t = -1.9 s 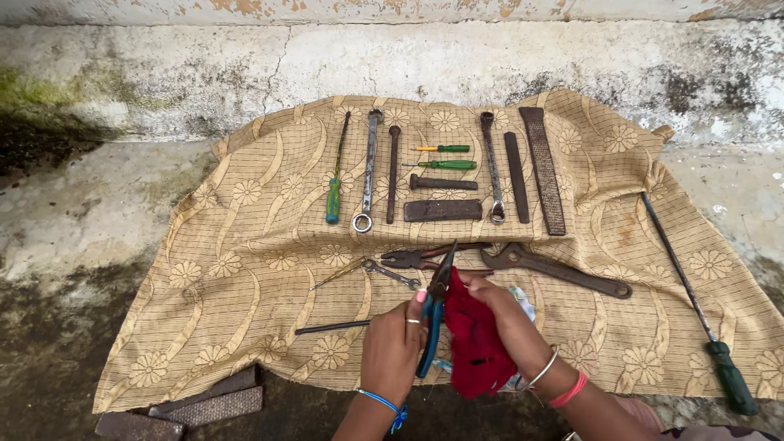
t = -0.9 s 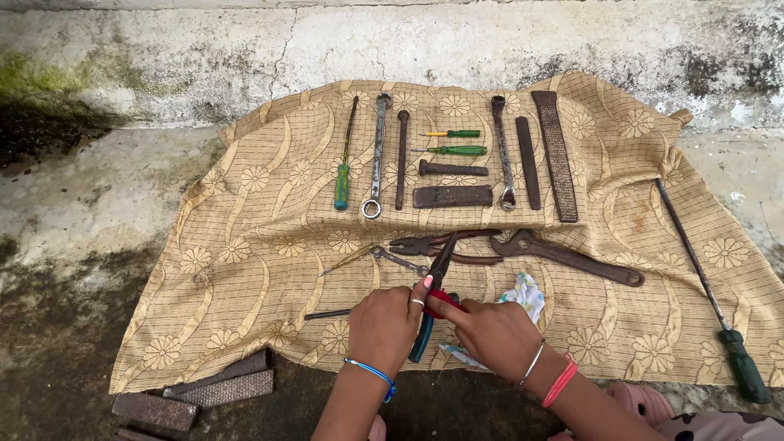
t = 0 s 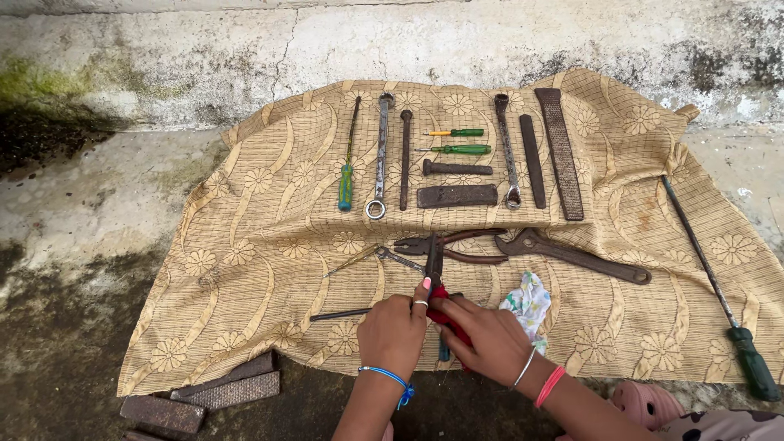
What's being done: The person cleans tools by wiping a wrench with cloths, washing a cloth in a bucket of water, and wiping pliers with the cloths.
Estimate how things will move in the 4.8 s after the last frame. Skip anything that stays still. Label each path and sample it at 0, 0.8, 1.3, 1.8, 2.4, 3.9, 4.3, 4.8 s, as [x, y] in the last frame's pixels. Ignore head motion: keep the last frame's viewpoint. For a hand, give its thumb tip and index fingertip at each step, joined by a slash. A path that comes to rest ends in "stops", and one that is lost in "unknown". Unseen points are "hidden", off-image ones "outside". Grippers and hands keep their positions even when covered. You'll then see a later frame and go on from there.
blue-handled needle-nose pliers: [435, 292] [440, 282] [438, 279] [448, 280] [425, 267] [422, 259] [450, 264] [457, 265]
red cloth: [448, 318] [464, 324] [461, 318] [466, 329] [446, 288] [458, 344] [460, 330] [482, 336]
left hand: [426, 287]/[412, 326] [431, 280]/[421, 322] [429, 280]/[421, 333] [436, 279]/[424, 330] [410, 269]/[415, 320] [398, 261]/[404, 309] [428, 266]/[421, 318] [436, 269]/[428, 320]
right hand: [441, 335]/[436, 302] [448, 328]/[445, 282] [455, 321]/[453, 278] [460, 299]/[457, 281] [452, 319]/[444, 280] [447, 300]/[452, 302] [460, 293]/[462, 293] [477, 270]/[457, 307]

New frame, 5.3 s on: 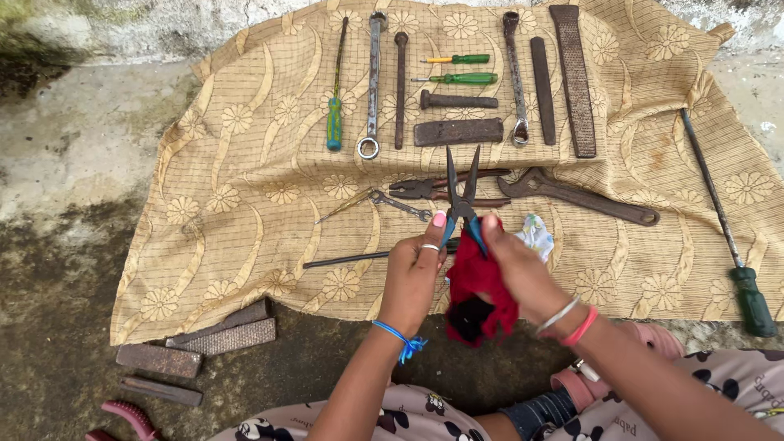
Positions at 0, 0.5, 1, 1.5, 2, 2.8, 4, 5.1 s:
blue-handled needle-nose pliers: [462, 216] [453, 220] [480, 223] [471, 227] [461, 220] [474, 227] [435, 221] [447, 226]
red cloth: [478, 289] [471, 288] [495, 293] [477, 289] [479, 288] [485, 259] [467, 287] [467, 291]
left hand: [439, 219]/[433, 272] [440, 224]/[434, 269] [452, 224]/[443, 277] [456, 231]/[447, 273] [444, 224]/[449, 273] [484, 272]/[468, 255] [426, 230]/[435, 258] [433, 229]/[439, 259]
right hand: [486, 221]/[472, 247] [472, 236]/[483, 238] [505, 212]/[505, 253] [485, 231]/[480, 249] [496, 208]/[469, 237] [474, 239]/[460, 236] [457, 257]/[459, 246] [475, 229]/[462, 236]

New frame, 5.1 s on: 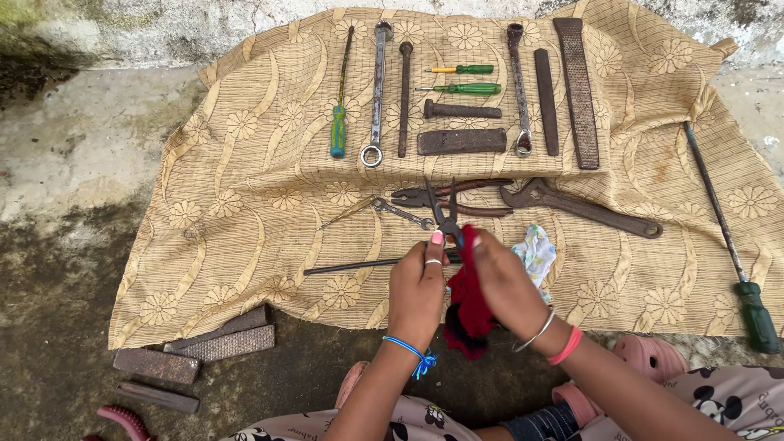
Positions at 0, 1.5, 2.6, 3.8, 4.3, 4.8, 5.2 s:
blue-handled needle-nose pliers: [448, 235] [426, 217] [451, 231] [471, 243] [469, 245] [431, 227] [433, 241]
red cloth: [468, 300] [485, 301] [473, 302] [501, 281] [488, 291] [500, 329] [500, 329]
left hand: [435, 239]/[440, 269] [407, 220]/[422, 248] [437, 236]/[442, 265] [452, 244]/[463, 274] [452, 241]/[466, 271] [406, 226]/[423, 257] [429, 235]/[425, 248]
right hand: [476, 239]/[463, 245] [473, 256]/[469, 271] [469, 272]/[479, 251] [488, 235]/[488, 258] [481, 243]/[470, 259] [492, 247]/[487, 236] [464, 269]/[458, 244]

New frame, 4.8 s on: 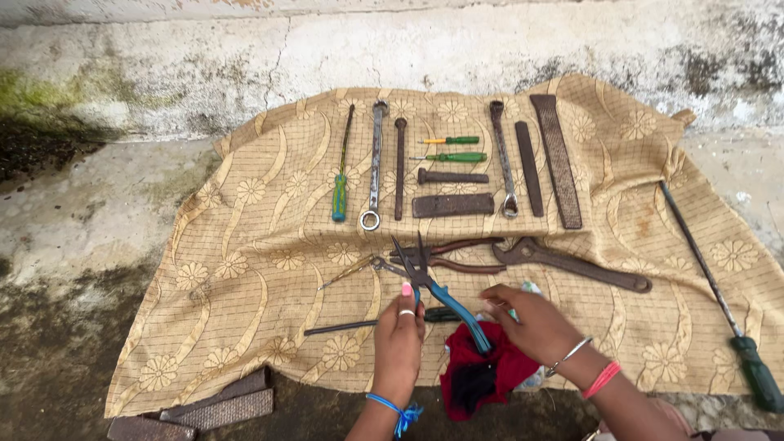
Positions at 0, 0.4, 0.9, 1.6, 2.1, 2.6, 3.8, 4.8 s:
blue-handled needle-nose pliers: [428, 288] [430, 301] [416, 312] [421, 312] [428, 312] [453, 323] [470, 353] [484, 346]
white floral-print cloth: [527, 300] [527, 300] [527, 300] [523, 342] [521, 342] [503, 292] [475, 315] [507, 281]
left hand: [404, 287]/[421, 317] [426, 295]/[423, 308] [437, 309]/[430, 318] [440, 305]/[430, 312] [449, 311]/[438, 318] [472, 329]/[452, 319] [485, 353]/[474, 328] [502, 364]/[489, 350]
right hand: [486, 306]/[481, 295] [460, 329]/[454, 304] [462, 333]/[440, 324] [520, 328]/[512, 310] [489, 347]/[495, 306] [527, 271]/[525, 256] [469, 305]/[476, 299] [507, 272]/[491, 294]

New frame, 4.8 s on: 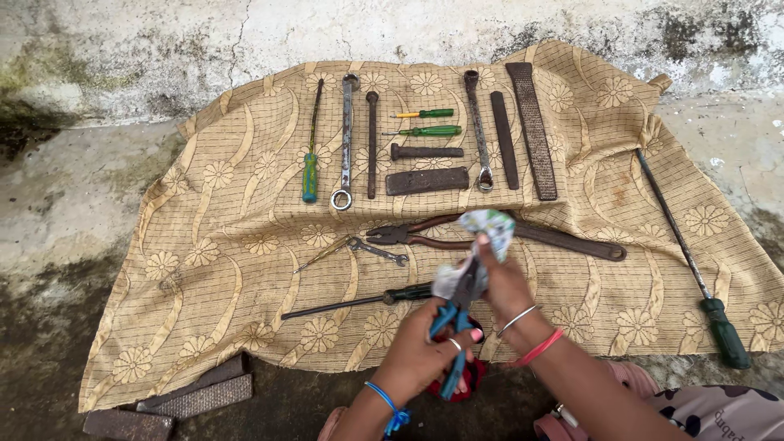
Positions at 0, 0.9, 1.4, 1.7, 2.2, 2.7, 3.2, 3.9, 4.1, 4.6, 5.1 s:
blue-handled needle-nose pliers: [456, 316] [451, 299] [457, 292] [459, 290] [459, 298] [467, 299] [413, 264] [411, 307] [390, 301] [381, 289] [383, 310]
white floral-print cloth: [478, 251] [469, 280] [462, 258] [467, 255] [467, 257] [466, 259] [441, 263] [438, 291] [421, 308] [419, 303] [412, 312]
left hand: [473, 333]/[461, 320] [447, 349]/[452, 295] [455, 310]/[454, 290] [448, 311]/[458, 298] [460, 310]/[455, 309] [467, 316]/[456, 317] [417, 276]/[412, 277] [388, 276]/[402, 290] [369, 270]/[388, 278] [387, 265]/[401, 292] [358, 271]/[380, 290]
right hand: [479, 242]/[465, 265] [469, 261]/[455, 277] [459, 257]/[452, 255] [487, 237]/[468, 245] [457, 247]/[449, 255] [461, 245]/[453, 249] [433, 277]/[420, 275] [424, 294]/[430, 301] [425, 278]/[410, 288] [410, 326]/[402, 319] [414, 326]/[398, 321]

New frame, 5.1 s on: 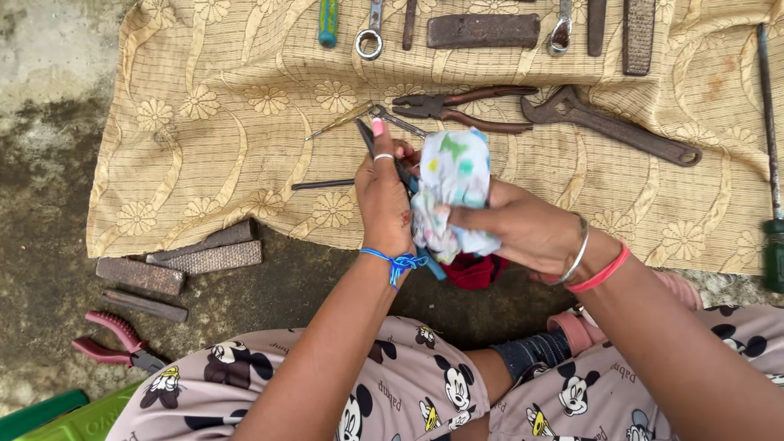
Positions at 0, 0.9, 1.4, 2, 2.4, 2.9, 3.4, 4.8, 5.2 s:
blue-handled needle-nose pliers: [407, 184] [393, 185] [391, 193] [410, 183] [428, 200] [406, 191] [403, 187] [400, 155] [437, 186]
white floral-print cloth: [452, 190] [442, 191] [438, 229] [464, 206] [471, 207] [462, 189] [462, 195] [476, 209] [453, 117]
left hand: [378, 130]/[405, 157] [328, 135]/[372, 160] [306, 132]/[365, 164] [354, 136]/[376, 143] [392, 132]/[413, 147] [358, 137]/[382, 145] [377, 148]/[388, 154] [387, 136]/[419, 147] [386, 142]/[442, 152]
right hand: [447, 207]/[425, 199] [429, 218]/[417, 207] [439, 224]/[420, 225] [459, 170]/[440, 182] [451, 182]/[436, 188] [428, 201]/[436, 195] [442, 212]/[430, 206] [470, 228]/[463, 194] [468, 194]/[435, 138]

